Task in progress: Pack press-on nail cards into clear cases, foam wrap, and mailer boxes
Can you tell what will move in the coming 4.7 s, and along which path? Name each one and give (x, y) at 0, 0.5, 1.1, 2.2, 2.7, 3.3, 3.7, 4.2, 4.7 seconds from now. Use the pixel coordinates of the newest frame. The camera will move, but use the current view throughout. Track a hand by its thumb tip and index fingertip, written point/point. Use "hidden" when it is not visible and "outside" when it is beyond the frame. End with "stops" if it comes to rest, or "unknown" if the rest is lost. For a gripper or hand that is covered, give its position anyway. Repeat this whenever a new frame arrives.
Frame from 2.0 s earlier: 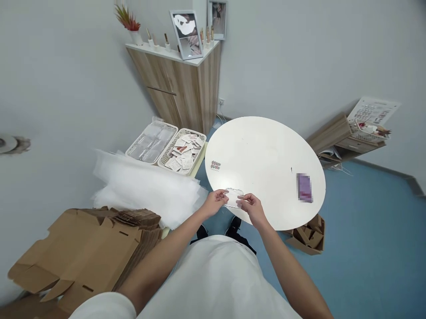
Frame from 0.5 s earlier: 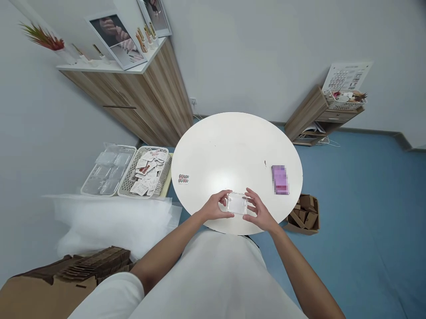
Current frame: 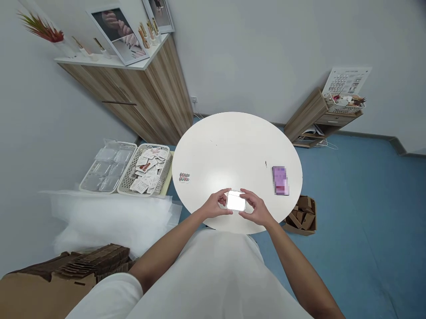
clear plastic hinged case: (236, 201) (240, 197) (242, 196) (238, 193) (236, 191) stops
left hand: (232, 214)/(232, 190) (234, 209)/(232, 187) (232, 207)/(232, 203) (230, 202)/(230, 196) (228, 202)/(228, 195) (228, 205)/(227, 197) (222, 211)/(222, 202) (187, 204)/(187, 198) (178, 185)/(178, 171)
right hand: (242, 214)/(240, 197) (245, 208)/(244, 192) (256, 189)/(248, 191) (245, 200)/(242, 197) (242, 202)/(243, 196) (243, 203)/(244, 196) (242, 205)/(248, 197) (221, 205)/(228, 193) (190, 186)/(193, 175)

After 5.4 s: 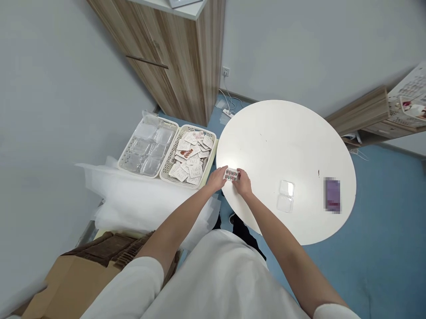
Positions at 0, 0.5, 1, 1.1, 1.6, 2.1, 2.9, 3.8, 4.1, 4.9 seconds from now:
clear plastic hinged case: (286, 197) (286, 197) (286, 197) (286, 197) (285, 197) (285, 196) (290, 199) (304, 213) (303, 214) (300, 210)
press-on nail card: (232, 175) (250, 192) (283, 209) (285, 211) (282, 202) (282, 202) (288, 204) (302, 215) (302, 214) (299, 211)
left hand: (225, 180)/(228, 167) (243, 199)/(246, 182) (275, 216)/(281, 201) (278, 216)/(282, 201) (277, 210)/(279, 195) (276, 209)/(279, 194) (282, 205)/(278, 197) (295, 209)/(292, 205) (296, 211)/(292, 206) (299, 218)/(289, 208)
right hand: (235, 182)/(237, 170) (255, 200)/(258, 185) (287, 219)/(290, 204) (289, 219)/(291, 205) (287, 212)/(287, 198) (287, 211)/(287, 197) (300, 212)/(296, 200) (318, 212)/(311, 206) (316, 213)/(309, 208) (310, 219)/(305, 210)

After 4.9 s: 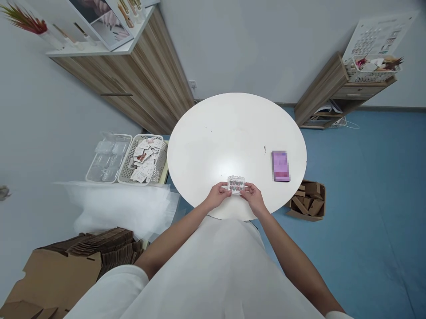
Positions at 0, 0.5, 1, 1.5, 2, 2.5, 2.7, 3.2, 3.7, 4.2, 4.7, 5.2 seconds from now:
clear plastic hinged case: (236, 185) (237, 185) (219, 181) (183, 169) (179, 159) stops
press-on nail card: (236, 186) (237, 186) (220, 181) (184, 170) (179, 159) stops
white foam wrap sheet: (114, 203) (114, 203) (114, 203) (114, 203) (114, 203) (114, 203) (114, 203) (125, 201) (111, 206) (110, 205) (119, 205) (139, 193)
left hand: (232, 193)/(229, 186) (230, 191)/(227, 182) (214, 189)/(212, 178) (180, 175)/(178, 167) (175, 167)/(172, 159) (177, 172)/(169, 163) (173, 189)/(167, 179) (153, 215)/(147, 211) (147, 217)/(142, 213) (134, 210)/(131, 211) (148, 220)/(139, 223) unknown
right hand: (242, 191)/(244, 185) (241, 191)/(245, 184) (222, 188)/(227, 178) (186, 176)/(190, 166) (180, 166)/(181, 161) (181, 171)/(187, 159) (175, 183)/(174, 170) (149, 204)/(145, 198) (134, 200)/(131, 198) (125, 191)/(123, 189) (140, 195)/(143, 192) (147, 178)/(151, 173)

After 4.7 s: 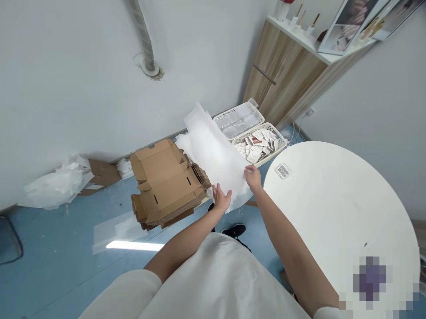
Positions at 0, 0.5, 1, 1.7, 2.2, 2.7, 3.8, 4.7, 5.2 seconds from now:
clear plastic hinged case: (283, 171) (283, 171) (283, 171) (283, 171) (283, 171) (285, 171) (324, 242) (329, 245) (329, 245)
press-on nail card: (283, 171) (283, 171) (283, 171) (283, 171) (283, 171) (286, 171) (325, 244) (331, 246) (331, 246)
white foam wrap sheet: (218, 158) (252, 172) (308, 216) (310, 223) (319, 221) stops
right hand: (246, 171)/(246, 170) (286, 177)/(288, 175) (334, 255)/(330, 251) (316, 262)/(312, 256) (302, 212)/(305, 206) (284, 182)/(287, 176) (308, 253)/(312, 241) (301, 251)/(296, 246) (309, 260)/(304, 257)

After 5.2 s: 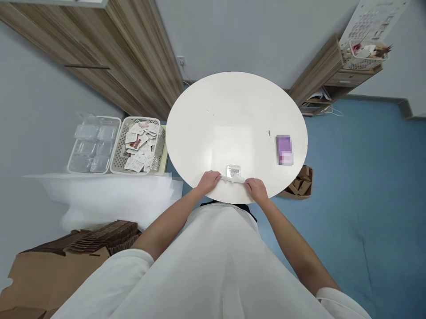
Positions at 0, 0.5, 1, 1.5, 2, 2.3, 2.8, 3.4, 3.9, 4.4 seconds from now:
white foam wrap sheet: (233, 152) (233, 155) (232, 157) (230, 167) (229, 165) (231, 164) (231, 164) (228, 171) (228, 169) (232, 168)
left hand: (221, 177)/(222, 179) (232, 192)/(237, 186) (229, 182)/(235, 174) (227, 190)/(229, 187) (219, 171)/(219, 172) (217, 170)/(216, 170) (226, 184)/(230, 172) (227, 178)/(223, 178) (216, 167)/(214, 169) (227, 181)/(235, 172)
right hand: (246, 184)/(245, 184) (244, 176)/(245, 180) (236, 182)/(235, 175) (234, 191)/(234, 187) (239, 172)/(237, 169) (245, 171)/(244, 168) (233, 185)/(233, 174) (235, 180)/(235, 177) (243, 171)/(243, 172) (244, 175)/(254, 168)

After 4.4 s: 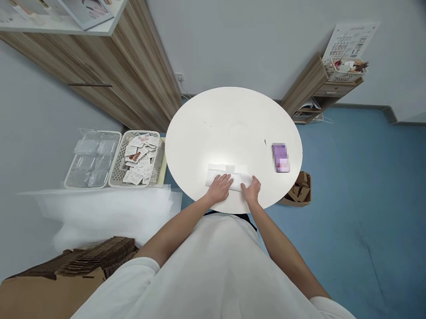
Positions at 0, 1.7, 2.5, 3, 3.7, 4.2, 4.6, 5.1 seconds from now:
white foam wrap sheet: (231, 177) (217, 179) (223, 180) (223, 178) (224, 182) (223, 177) (223, 177) (199, 166)
left hand: (227, 190)/(234, 181) (211, 185)/(208, 182) (225, 195)/(226, 186) (226, 196)/(226, 180) (224, 190)/(223, 186) (219, 178)/(215, 176) (219, 178)/(214, 179) (194, 171)/(192, 169)
right hand: (244, 183)/(253, 176) (225, 190)/(226, 177) (224, 181)/(226, 175) (228, 196)/(223, 182) (229, 187)/(229, 186) (231, 176)/(233, 169) (230, 180)/(232, 174) (206, 170)/(209, 163)

